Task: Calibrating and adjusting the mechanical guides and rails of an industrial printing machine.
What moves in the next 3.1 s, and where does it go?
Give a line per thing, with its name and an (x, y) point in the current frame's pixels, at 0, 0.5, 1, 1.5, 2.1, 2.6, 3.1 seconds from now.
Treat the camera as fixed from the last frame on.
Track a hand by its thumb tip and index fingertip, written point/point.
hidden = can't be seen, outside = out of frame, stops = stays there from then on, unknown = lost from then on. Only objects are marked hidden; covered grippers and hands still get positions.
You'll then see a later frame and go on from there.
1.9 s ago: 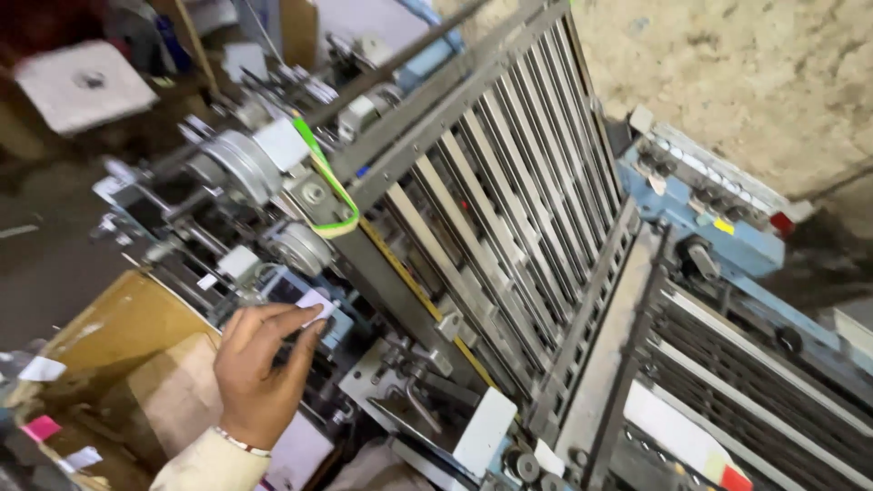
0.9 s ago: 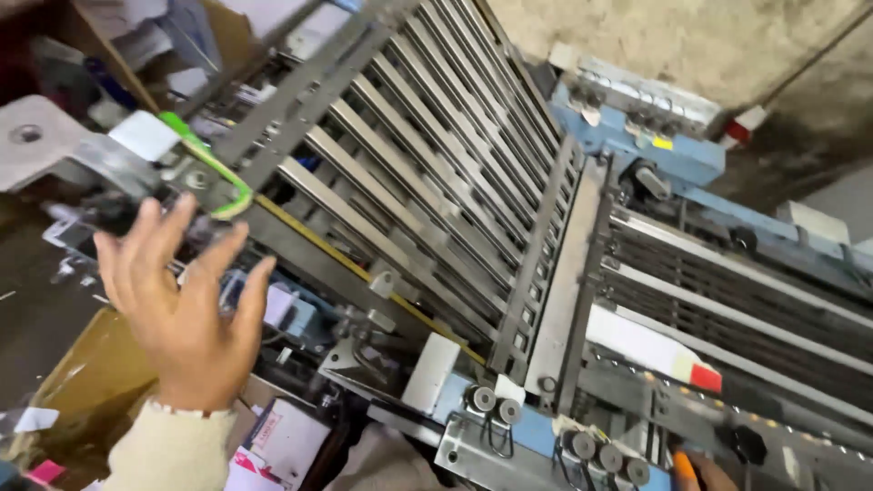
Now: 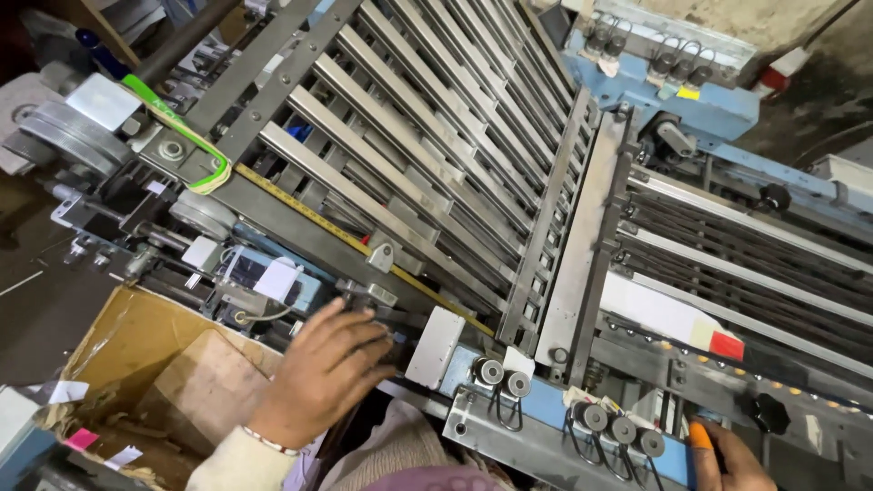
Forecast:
bent metal locking lever: (357, 325) (359, 326) (360, 323) (354, 324) (340, 314) hidden hidden
left hand: (393, 373)/(387, 346) (408, 356)/(390, 366) (401, 341)/(387, 371) (409, 351)/(378, 369) (355, 301)/(346, 353) (358, 334)/(370, 318) (380, 263)/(386, 248)
right hand: (694, 429)/(695, 422) (697, 430)/(691, 426) (693, 427)/(688, 424) (585, 300)/(579, 280) (522, 265)/(538, 263) (521, 261)/(528, 259) (511, 269)/(533, 274)

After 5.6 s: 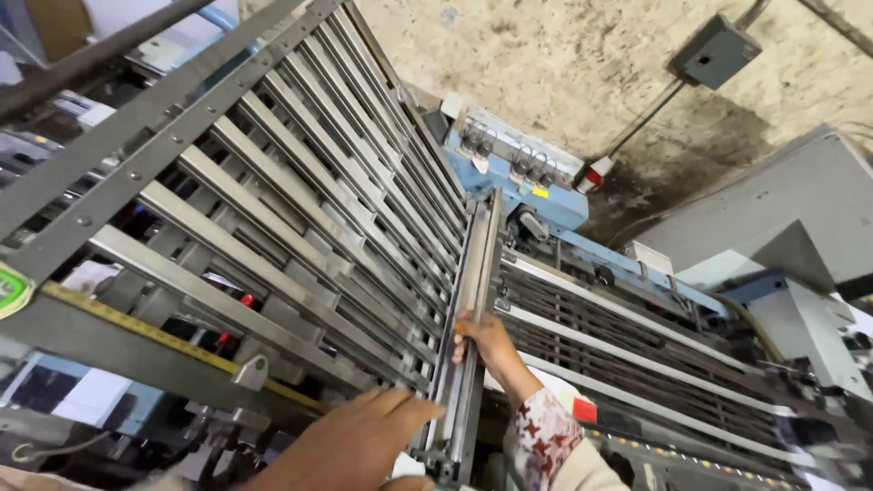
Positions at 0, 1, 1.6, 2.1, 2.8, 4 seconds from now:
slatted steel fold plate: (286, 225) (353, 224) (344, 216) (323, 207) (312, 198) (334, 231)
left hand: (433, 490)/(447, 410) (227, 142)/(144, 14) (226, 146)/(125, 21) (190, 138)/(113, 4) (195, 148)/(192, 77) (201, 141)/(158, 23)
right hand: (456, 324)/(458, 321) (455, 351)/(460, 350) (457, 348)/(457, 348) (447, 335)/(472, 325) (424, 339)/(442, 330) (462, 351)/(466, 350)

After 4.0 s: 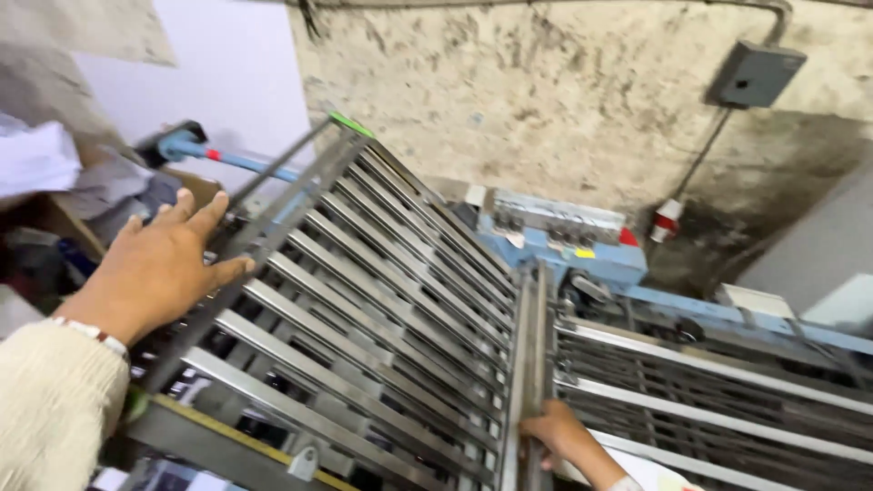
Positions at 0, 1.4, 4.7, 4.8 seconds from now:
slatted steel fold plate: (375, 307) (375, 307) hidden (328, 336)
hinged metal deflector bar: (535, 368) (516, 382) stops
left hand: (251, 264)/(224, 193) outside unknown
right hand: (521, 425)/(529, 424) (517, 398)/(548, 419) outside outside

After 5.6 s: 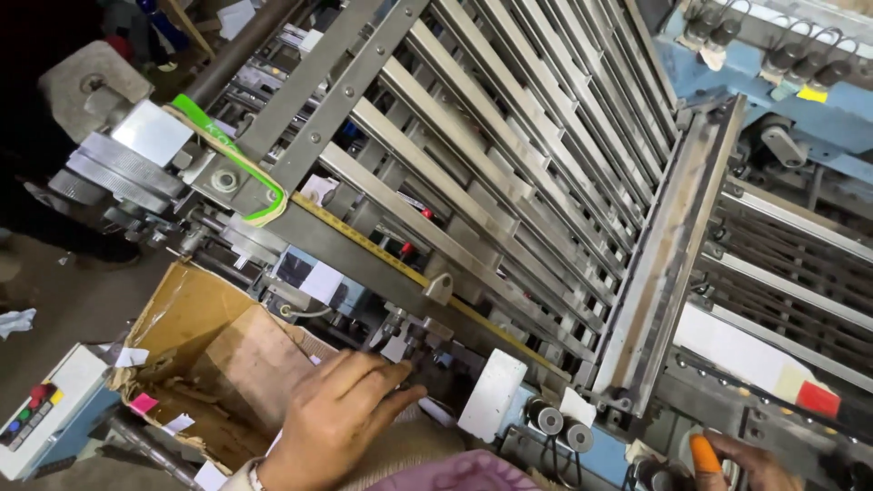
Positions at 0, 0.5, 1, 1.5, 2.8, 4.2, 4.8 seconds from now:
slatted steel fold plate: (491, 177) (491, 177) (491, 177) (491, 177) (514, 113) (518, 98) (492, 113)
left hand: (426, 395)/(404, 372) (433, 397)/(426, 388) (408, 395)/(418, 379) (374, 299)/(358, 305) (571, 223)/(562, 222) (543, 212)/(534, 218) (543, 214)/(533, 221)
right hand: (695, 454)/(705, 426) (686, 440)/(693, 423) (692, 444)/(688, 414) (607, 309)/(596, 283) (579, 231)/(571, 225) (575, 230)/(567, 222) (664, 275)/(689, 260)

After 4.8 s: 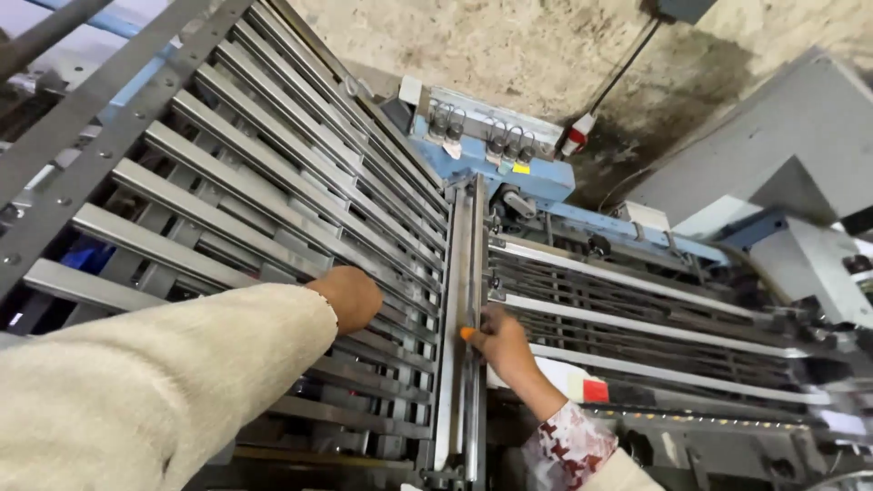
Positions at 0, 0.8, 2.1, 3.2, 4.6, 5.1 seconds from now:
slatted steel fold plate: (266, 225) (245, 292) stops
hinged metal deflector bar: (468, 314) (422, 308) (412, 315) stops
left hand: (351, 304)/(344, 313) (338, 365)/(337, 353) outside outside outside outside
right hand: (465, 332)/(481, 313) (416, 336)/(423, 303) (514, 456)/(514, 423) (509, 462)/(510, 432) (522, 467)/(511, 432) (516, 462)/(508, 438)

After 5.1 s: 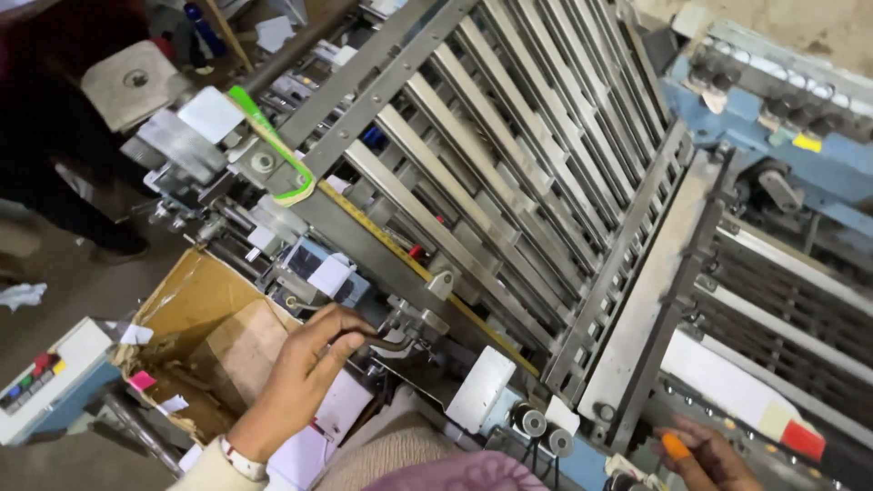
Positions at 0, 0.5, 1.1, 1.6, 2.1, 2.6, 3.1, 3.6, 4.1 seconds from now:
bent metal locking lever: (382, 344) (381, 346) (387, 346) (400, 355) (402, 358) (410, 364) stops
left hand: (361, 335)/(376, 330) (355, 341)/(379, 342) (402, 378)/(395, 359) (440, 397)/(418, 391) (412, 387)/(403, 346) (388, 353)/(360, 305) (423, 377)/(403, 337) (425, 379)/(407, 346) (415, 378)/(405, 359)
right hand: (675, 445)/(672, 420) (678, 449)/(674, 418) (681, 450)/(678, 420) (676, 444)/(677, 423) (676, 432)/(681, 411) (676, 443)/(674, 417) (679, 449)/(674, 416) (687, 419)/(682, 396) (681, 444)/(683, 414)

